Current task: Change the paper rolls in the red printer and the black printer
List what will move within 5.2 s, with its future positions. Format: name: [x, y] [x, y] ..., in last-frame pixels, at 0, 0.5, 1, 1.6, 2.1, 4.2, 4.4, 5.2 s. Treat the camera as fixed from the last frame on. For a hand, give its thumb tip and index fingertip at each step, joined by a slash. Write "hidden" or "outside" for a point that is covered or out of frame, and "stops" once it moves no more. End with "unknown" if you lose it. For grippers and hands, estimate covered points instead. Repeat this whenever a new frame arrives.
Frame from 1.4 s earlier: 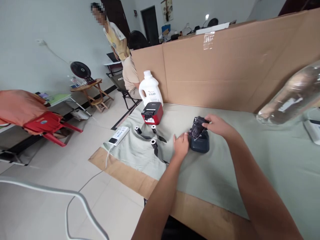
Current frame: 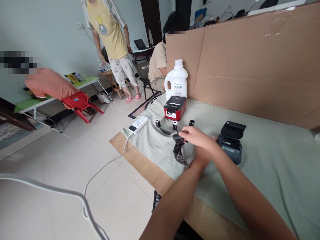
black portable printer: [230, 145] [230, 145] [230, 145] [230, 145] hidden [233, 151] stops
black paper roll with white core: [178, 139] [239, 134] [243, 141] [225, 146] [225, 146] hidden hidden hidden
right hand: [180, 135]/[183, 138] [246, 135]/[249, 143] [252, 140]/[247, 146] [229, 142]/[229, 136] [230, 142]/[228, 139] [231, 142]/[231, 137] [230, 143]/[230, 137] [224, 141]/[230, 139]

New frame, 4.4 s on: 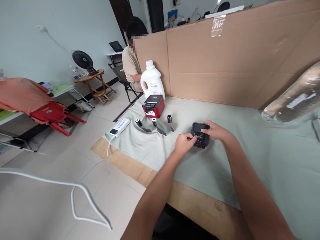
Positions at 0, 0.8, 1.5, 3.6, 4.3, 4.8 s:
black portable printer: [200, 135] [199, 135] [198, 135] hidden [298, 144] [298, 144]
red printer with black lid: [154, 106] [154, 106] [154, 106] [169, 93] [211, 128] [208, 129]
left hand: [197, 137]/[192, 144] [197, 138]/[191, 144] [198, 139]/[188, 144] [156, 94]/[156, 89] [200, 127]/[198, 120] [196, 129]/[195, 121]
right hand: [202, 130]/[202, 124] [195, 129]/[202, 126] [191, 132]/[200, 126] [169, 90]/[175, 81] [222, 121]/[219, 115] [218, 126]/[217, 118]

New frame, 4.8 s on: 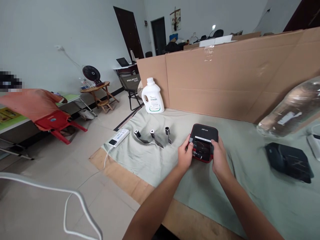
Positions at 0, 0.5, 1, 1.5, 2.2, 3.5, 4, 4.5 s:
black paper roll with white core: [137, 134] [137, 134] [137, 134] [137, 134] [137, 134] [137, 134] [137, 136] [193, 132]
left hand: [191, 142]/[191, 134] [190, 142]/[189, 135] [190, 143]/[191, 136] [189, 144]/[193, 143] [189, 142]/[192, 143] unknown
right hand: [212, 140]/[211, 132] [210, 140]/[210, 133] [213, 138]/[213, 134] [215, 143]/[215, 134] [218, 141]/[216, 136] [150, 121]/[153, 118] [133, 138]/[133, 134] [195, 124]/[192, 122]

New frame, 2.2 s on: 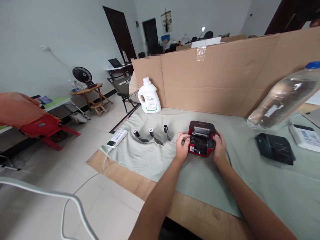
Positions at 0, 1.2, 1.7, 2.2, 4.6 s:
red printer with black lid: [201, 139] hidden [202, 134] [204, 138] [202, 133]
black paper roll with white core: [136, 133] [136, 133] [136, 135] [192, 127] [199, 139]
right hand: [214, 134]/[211, 130] [148, 120]/[150, 117] [132, 138]/[132, 133] [193, 119]/[189, 117] [193, 132]/[195, 133]

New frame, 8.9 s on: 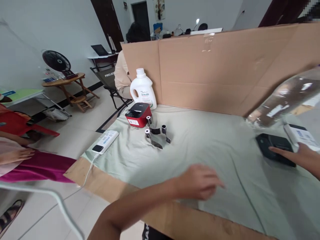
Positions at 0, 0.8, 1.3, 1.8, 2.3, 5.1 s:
black portable printer: [227, 138] [196, 137] [197, 140] [196, 140] [196, 141] [196, 137]
black paper roll with white core: [147, 134] [147, 134] [147, 134] [147, 134] [147, 134] [155, 134]
left hand: [211, 183]/[219, 186] [248, 238]/[252, 226] [190, 136]/[192, 132] [189, 141]/[188, 134] [188, 141]/[188, 135] [235, 212]/[235, 198]

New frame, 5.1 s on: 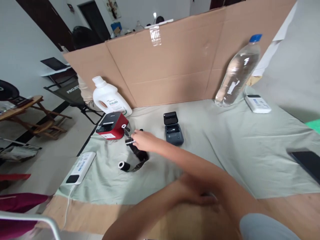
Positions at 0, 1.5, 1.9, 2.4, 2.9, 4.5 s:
black portable printer: [173, 132] [174, 133] [175, 133] [174, 133] [203, 123] [245, 121]
red printer with black lid: [111, 126] [111, 126] [111, 126] [111, 126] [111, 126] [107, 115]
black paper roll with white core: [131, 143] [174, 134] [173, 136] hidden hidden hidden
left hand: [216, 191]/[216, 177] [201, 169]/[203, 165] [175, 148]/[180, 141] [178, 148]/[182, 143] [198, 174]/[203, 162] unknown
right hand: [135, 143]/[134, 142] [174, 119]/[172, 112] [177, 125]/[173, 122] [174, 128]/[172, 124] [188, 132]/[191, 117] [113, 134]/[121, 107]

